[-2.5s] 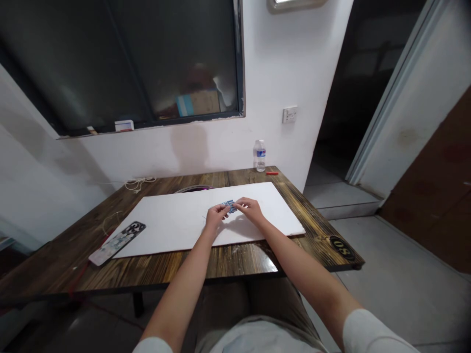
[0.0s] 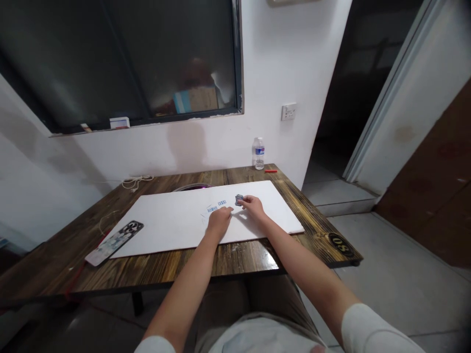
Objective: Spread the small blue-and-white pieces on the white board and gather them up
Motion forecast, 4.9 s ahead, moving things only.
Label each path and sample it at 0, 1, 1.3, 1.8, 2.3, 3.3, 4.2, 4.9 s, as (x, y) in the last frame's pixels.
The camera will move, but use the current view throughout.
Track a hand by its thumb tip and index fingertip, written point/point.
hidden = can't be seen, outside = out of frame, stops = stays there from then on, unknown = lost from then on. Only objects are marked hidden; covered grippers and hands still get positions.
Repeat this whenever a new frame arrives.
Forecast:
stack of blue-and-white pieces: (239, 200) (232, 207) (237, 201) stops
left hand: (229, 215)/(234, 211) (231, 208)/(228, 204) (232, 210)/(232, 206) (214, 228)/(212, 223) (211, 227)/(211, 232) (205, 243)/(211, 243) (209, 217)/(211, 218) (235, 203)/(233, 206)
right hand: (237, 201)/(240, 203) (232, 208)/(236, 209) (235, 201)/(239, 203) stops

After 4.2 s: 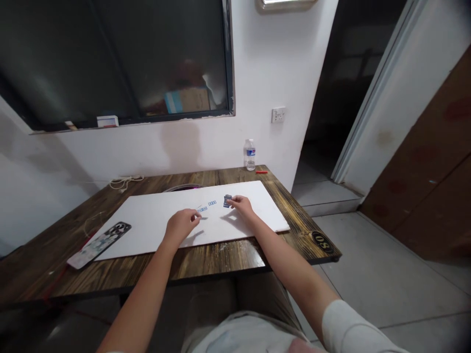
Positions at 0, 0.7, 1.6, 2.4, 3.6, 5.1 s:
stack of blue-and-white pieces: (227, 201) (225, 201) (227, 198) (227, 199) (222, 204) (220, 207)
left hand: (198, 218)/(200, 219) (224, 204)/(222, 207) (203, 238)/(202, 233) (193, 247)/(196, 247) (208, 209)/(207, 210) (210, 227)/(208, 230)
right hand: (225, 201)/(230, 203) (225, 201)/(228, 204) (227, 197)/(229, 201) (226, 199)/(229, 202) (221, 205)/(225, 208) (219, 208)/(224, 210)

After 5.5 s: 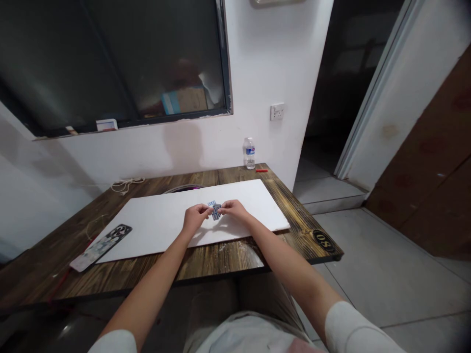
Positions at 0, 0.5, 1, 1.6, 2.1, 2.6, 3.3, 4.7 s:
stack of blue-and-white pieces: (216, 211) (222, 203) (221, 204) (221, 205) (224, 205) (220, 208) stops
small blue-and-white piece: (202, 210) (202, 210) (203, 209) (203, 209) (214, 209) (215, 209) hidden hidden
left hand: (213, 209)/(211, 212) (205, 205)/(205, 205) (201, 212)/(204, 214) (201, 211)/(203, 212) (213, 209)/(216, 208) (217, 211)/(213, 209) (216, 215)/(218, 217) (203, 212)/(206, 210)

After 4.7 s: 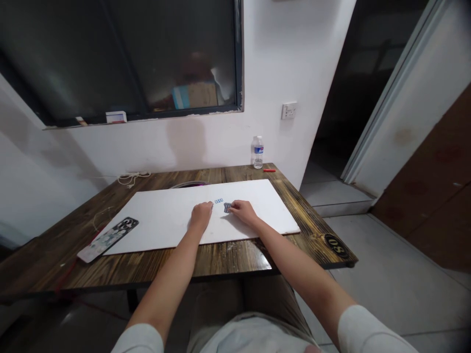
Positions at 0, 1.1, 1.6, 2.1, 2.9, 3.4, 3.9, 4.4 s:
small blue-and-white piece: (219, 201) (219, 201) (219, 201) (219, 201) (224, 210) (222, 207) (218, 210) (224, 206)
left hand: (211, 208)/(213, 206) (218, 206)/(219, 206) (223, 208)/(222, 210) (223, 211)/(222, 205) (222, 213)/(223, 216) (219, 212)/(223, 205) (217, 211)/(220, 209) (223, 208)/(226, 208)

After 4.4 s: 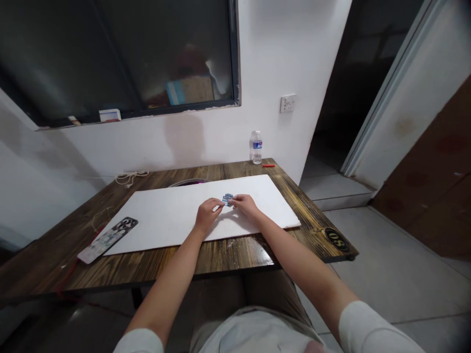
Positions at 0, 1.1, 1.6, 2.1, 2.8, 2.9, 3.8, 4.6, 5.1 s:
small blue-and-white piece: hidden hidden hidden hidden (225, 218) (225, 218) (223, 213) (222, 211) (223, 205)
left hand: (222, 206)/(225, 205) (205, 212)/(201, 216) (204, 212)/(207, 209) (209, 203)/(210, 204) (223, 206)/(219, 202) (222, 205)/(219, 202) (227, 217)/(228, 213) (224, 218)/(227, 210) (223, 206)/(220, 206)

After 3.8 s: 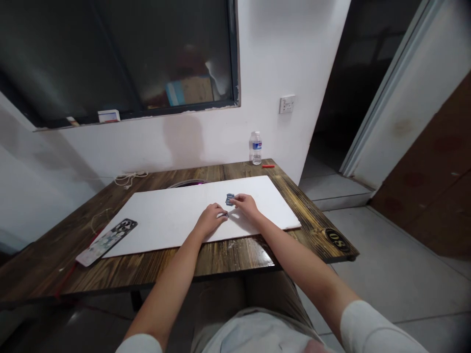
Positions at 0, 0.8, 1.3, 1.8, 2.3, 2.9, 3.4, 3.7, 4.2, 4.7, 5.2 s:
stack of blue-and-white pieces: (230, 199) (229, 199) (226, 205) (224, 207) (225, 210) (227, 203) (223, 204) (222, 203) (222, 203) (231, 198) (224, 204)
left hand: (227, 218)/(229, 214) (225, 219)/(227, 211) (223, 207)/(221, 207) (222, 208)/(222, 206) (221, 211)/(223, 212) (227, 208)/(225, 205) (227, 206)/(225, 209) (225, 205)/(222, 210) (224, 205)/(222, 208) (223, 203)/(221, 207) (228, 207)/(227, 208)
right hand: (229, 200)/(232, 202) (229, 201)/(232, 203) (226, 206)/(229, 207) (225, 209)/(225, 209) (227, 212)/(225, 212) (226, 203)/(227, 208) (223, 206)/(226, 206) (223, 205)/(227, 207) (224, 204)/(228, 208) (230, 198)/(235, 203) (225, 207)/(229, 210)

